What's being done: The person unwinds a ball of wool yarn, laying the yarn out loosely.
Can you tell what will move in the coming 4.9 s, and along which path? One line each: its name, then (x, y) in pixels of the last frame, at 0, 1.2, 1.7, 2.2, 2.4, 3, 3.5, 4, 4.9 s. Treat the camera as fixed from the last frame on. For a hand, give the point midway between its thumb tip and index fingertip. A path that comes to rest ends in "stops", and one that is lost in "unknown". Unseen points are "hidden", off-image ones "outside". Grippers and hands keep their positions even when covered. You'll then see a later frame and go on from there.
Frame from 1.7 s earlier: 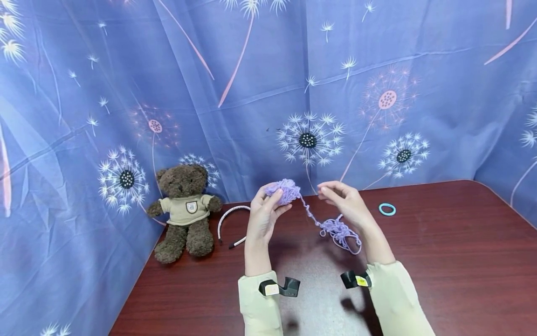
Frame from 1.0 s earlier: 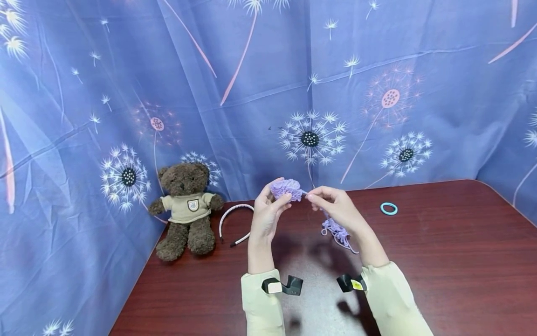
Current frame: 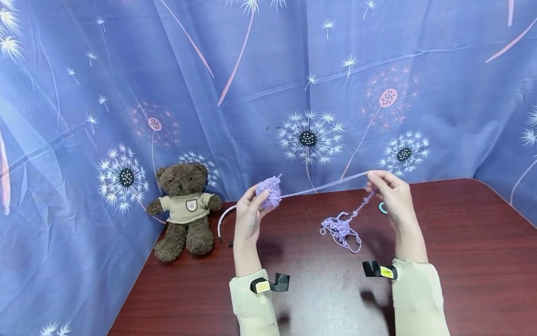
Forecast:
left hand: (270, 189) (280, 188) (278, 187) (281, 192) (279, 193) (268, 190) (273, 191) (267, 192) (273, 194)
right hand: (371, 174) (291, 209) (293, 210) (333, 181) (351, 175) (374, 172) (385, 171) (401, 170) (396, 175)

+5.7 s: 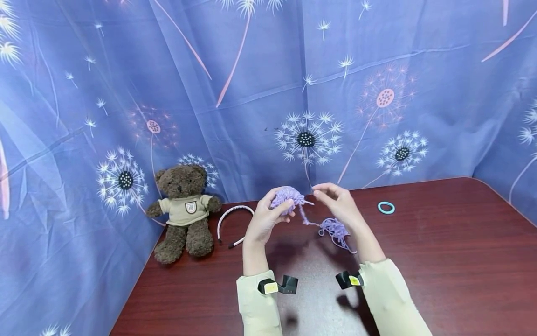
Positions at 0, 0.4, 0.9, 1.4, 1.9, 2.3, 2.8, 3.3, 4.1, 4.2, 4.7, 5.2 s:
purple yarn ball: (287, 199) (289, 200) (281, 200) (271, 196) (273, 200) (276, 202) (265, 197) (252, 195) (253, 194) (256, 194) (272, 194) (283, 193)
left hand: (295, 196) (297, 199) (287, 195) (273, 190) (276, 195) (281, 198) (265, 192) (250, 189) (249, 192) (253, 192) (270, 191) (281, 191)
right hand: (318, 191) (304, 196) (314, 196) (329, 189) (348, 181) (370, 174) (376, 175) (376, 176) (378, 176) (375, 176) (317, 192) (292, 211)

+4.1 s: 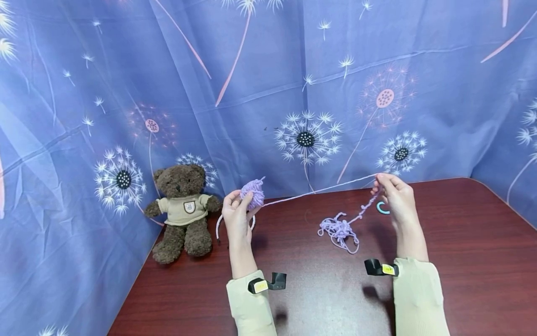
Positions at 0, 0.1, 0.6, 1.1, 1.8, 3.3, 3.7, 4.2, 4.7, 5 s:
purple yarn ball: (253, 194) (256, 194) (272, 194) (283, 193) (283, 192) (278, 201) (272, 200) (270, 201) (283, 200) (284, 200)
left hand: (249, 192) (253, 192) (270, 191) (281, 191) (283, 190) (281, 195) (275, 194) (272, 195) (285, 194) (287, 193)
right hand: (378, 176) (375, 177) (316, 192) (292, 211) (297, 204) (338, 181) (361, 176) (369, 176) (330, 187) (298, 205)

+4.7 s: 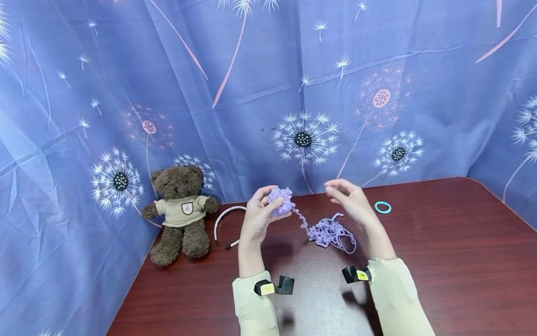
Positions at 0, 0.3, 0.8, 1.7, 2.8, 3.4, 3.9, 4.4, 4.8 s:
left hand: (283, 194) (285, 193) (281, 194) (284, 197) (270, 194) (284, 196) (289, 196) (286, 197) (281, 196)
right hand: (327, 187) (296, 206) (305, 199) (364, 176) (369, 176) (334, 185) (296, 208) (315, 191) (341, 180)

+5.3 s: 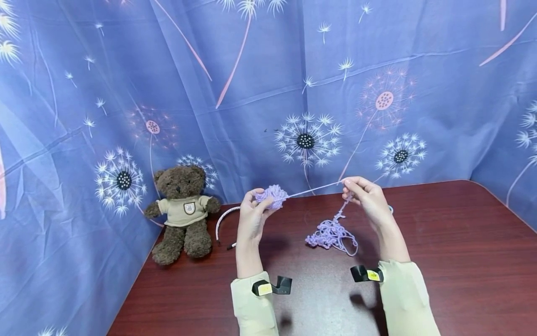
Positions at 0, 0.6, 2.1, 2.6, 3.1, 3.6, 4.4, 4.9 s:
purple yarn ball: (273, 197) (270, 195) (291, 204) (278, 203) (274, 204) (269, 204) (275, 202) (283, 200)
left hand: (272, 196) (268, 194) (291, 198) (278, 199) (273, 199) (268, 199) (275, 197) (280, 195)
right hand: (347, 182) (361, 180) (301, 202) (327, 186) (363, 177) (389, 176) (360, 177) (298, 203)

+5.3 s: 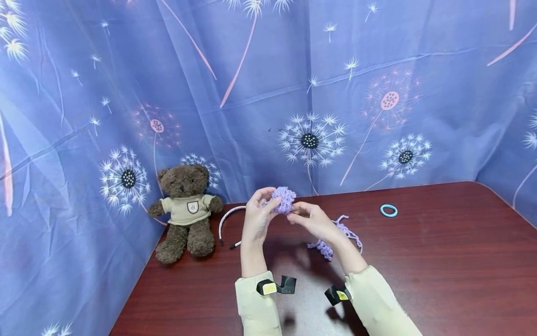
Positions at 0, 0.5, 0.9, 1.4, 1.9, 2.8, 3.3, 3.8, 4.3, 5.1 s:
purple yarn ball: (283, 200) (282, 200) (278, 201) (274, 202) (271, 202) (297, 204) (294, 203) (282, 202) (280, 204) (273, 208)
left hand: (281, 194) (280, 195) (278, 196) (274, 196) (272, 197) (297, 198) (294, 197) (282, 197) (279, 198) (274, 199)
right hand: (291, 213) (327, 192) (351, 183) (385, 178) (404, 179) (325, 193) (317, 201) (344, 190) (368, 185) (386, 182)

